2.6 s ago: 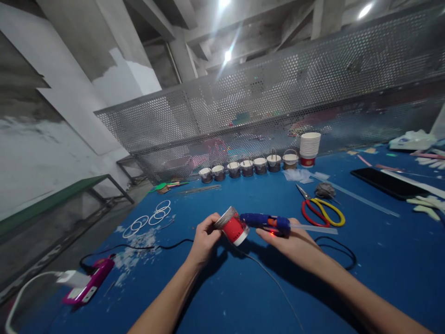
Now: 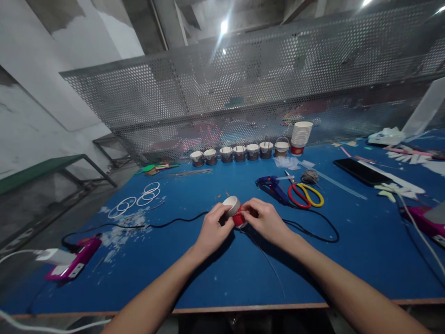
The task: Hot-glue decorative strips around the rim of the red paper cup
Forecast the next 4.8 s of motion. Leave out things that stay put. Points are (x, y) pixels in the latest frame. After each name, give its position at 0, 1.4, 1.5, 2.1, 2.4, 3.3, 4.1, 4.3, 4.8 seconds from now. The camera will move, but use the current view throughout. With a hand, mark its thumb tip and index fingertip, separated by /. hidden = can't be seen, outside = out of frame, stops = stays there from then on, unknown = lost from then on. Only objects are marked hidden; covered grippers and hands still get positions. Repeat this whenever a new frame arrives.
red paper cup: (236, 213) (241, 221) (240, 222) (238, 222) (238, 224) (242, 211) (240, 215) stops
right hand: (243, 213)/(242, 216) (245, 208)/(244, 213) (245, 208)/(244, 213) (244, 212)/(244, 218) (242, 213)/(244, 220) (246, 209)/(248, 218) (245, 215)/(247, 224) (246, 215)/(247, 222) (246, 213)/(247, 219)

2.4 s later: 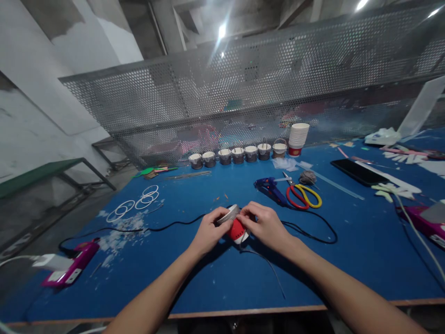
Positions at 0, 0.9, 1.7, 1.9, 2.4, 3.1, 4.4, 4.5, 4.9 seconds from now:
red paper cup: (236, 226) (239, 214) (238, 217) (239, 220) (236, 219) (229, 206) (229, 216) (229, 217) (224, 212)
blue hot glue gun: (270, 190) (270, 190) (270, 190) (270, 190) (270, 190) (269, 186) (252, 210) (252, 208) (252, 221)
gray decorative cord: (264, 259) (265, 257) (268, 261) (268, 261) (268, 261) (260, 243) hidden hidden hidden
left hand: (232, 222)/(234, 222) (232, 220)/(236, 223) (235, 219)/(237, 221) (237, 220)/(238, 223) (234, 223)/(232, 224) (223, 211)/(223, 210) (228, 215)/(226, 217) (228, 215)/(227, 217) (228, 211)/(226, 212)
right hand: (240, 216)/(242, 222) (244, 212)/(246, 220) (243, 217)/(245, 226) (244, 217)/(245, 224) (244, 215)/(245, 221) (273, 190)/(277, 183) (244, 218)/(247, 215) (244, 218)/(247, 214) (239, 231)/(242, 225)

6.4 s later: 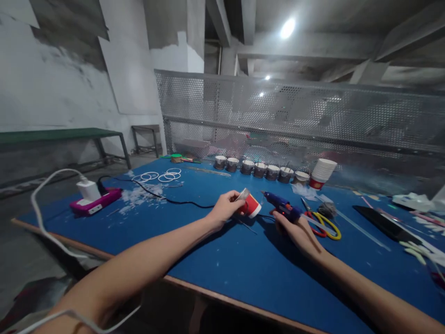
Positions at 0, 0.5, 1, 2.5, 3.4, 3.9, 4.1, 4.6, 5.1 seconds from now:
red paper cup: (250, 204) (257, 208) (257, 208) (257, 212) stops
blue hot glue gun: (282, 207) (288, 226) (285, 229) (284, 236) (292, 225) stops
left hand: (246, 203)/(244, 203) (254, 214)/(253, 211) (254, 215)/(255, 214) (251, 216)/(252, 214) stops
right hand: (273, 211)/(280, 230) (280, 230)/(283, 238) (280, 231)/(279, 239) (280, 240)/(280, 244) (283, 228)/(286, 236) stops

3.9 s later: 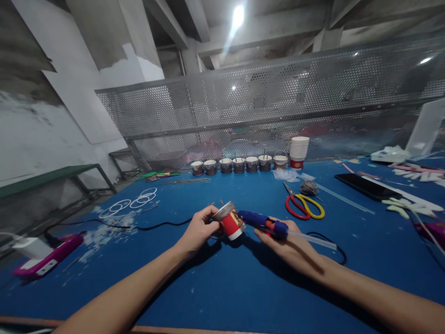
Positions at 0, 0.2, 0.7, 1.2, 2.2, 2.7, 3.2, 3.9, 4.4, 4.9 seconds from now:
red paper cup: (230, 221) (230, 221) (230, 221) (230, 221) (223, 209) (222, 209) (225, 213) (235, 218) (234, 224) (230, 220)
blue hot glue gun: (264, 225) (262, 226) (263, 225) (262, 227) (259, 203) (258, 194) stops
gray decorative cord: hidden hidden hidden hidden hidden (214, 233) (225, 230) (237, 217) (236, 218) (227, 211)
left hand: (220, 227)/(222, 223) (222, 227)/(222, 223) (221, 226)/(221, 224) (223, 226)/(223, 222) (216, 214)/(217, 211) (218, 211)/(217, 208) (222, 217)/(225, 212) (233, 227)/(238, 223) (231, 225)/(231, 229) (225, 220)/(227, 222)

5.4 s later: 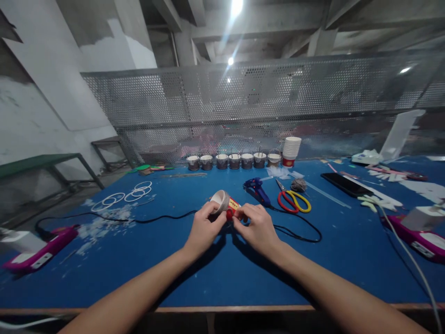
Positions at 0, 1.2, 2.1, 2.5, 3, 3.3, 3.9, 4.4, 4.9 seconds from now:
red paper cup: (227, 206) (233, 222) (230, 224) (231, 224) (231, 221) (230, 212) (230, 215) (232, 210) (234, 212)
gray decorative cord: (228, 213) (234, 213) (233, 214) (233, 214) (236, 209) (223, 203) (229, 207) (226, 204) (233, 209)
left hand: (225, 212)/(225, 219) (229, 220)/(231, 221) (227, 219)/(226, 224) (226, 219)/(224, 225) (229, 216)/(229, 218) (225, 208)/(225, 212) (225, 209)/(232, 213) (223, 211)/(227, 214) (233, 219)/(235, 222)
right hand: (237, 216)/(237, 222) (238, 211)/(239, 218) (237, 215)/(237, 223) (237, 214)/(238, 222) (242, 206)/(239, 210) (258, 158)/(254, 148) (238, 216)/(229, 216) (251, 195)/(247, 200) (241, 211)/(239, 216)

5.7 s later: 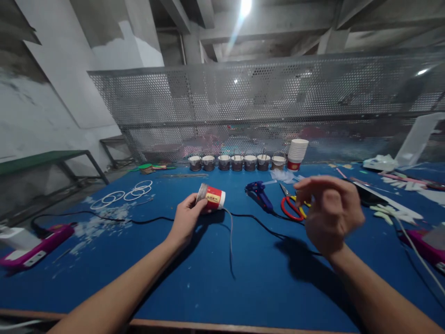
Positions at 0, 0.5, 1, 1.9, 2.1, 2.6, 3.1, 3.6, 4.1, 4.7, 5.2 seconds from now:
red paper cup: (211, 198) (231, 215) (224, 212) (226, 214) (227, 215) (227, 217) stops
blue hot glue gun: (259, 195) (256, 194) (258, 220) (257, 233) (254, 239) (254, 239) (262, 231) (263, 232) (265, 229) (267, 222) (270, 212)
gray decorative cord: (232, 234) (231, 246) (229, 245) (229, 248) (228, 249) (228, 250) (228, 250) (228, 250) (227, 251) stops
left hand: (209, 200)/(211, 200) (226, 220)/(227, 219) (220, 218)/(223, 215) (223, 222)/(227, 220) (223, 222)/(227, 220) (221, 223)/(226, 222) (218, 224)/(225, 220) (218, 225)/(225, 222) (218, 225)/(225, 221) (217, 225)/(223, 220) (215, 223)/(220, 218)
right hand: (317, 193)/(304, 184) (257, 197)/(259, 196) (248, 227)/(253, 230) (250, 238)/(253, 241) (249, 244)/(250, 244) (250, 244)/(251, 245) (252, 235)/(259, 243) (253, 233)/(265, 245) (252, 232)/(268, 245) (256, 226)/(269, 239) (261, 216)/(272, 235)

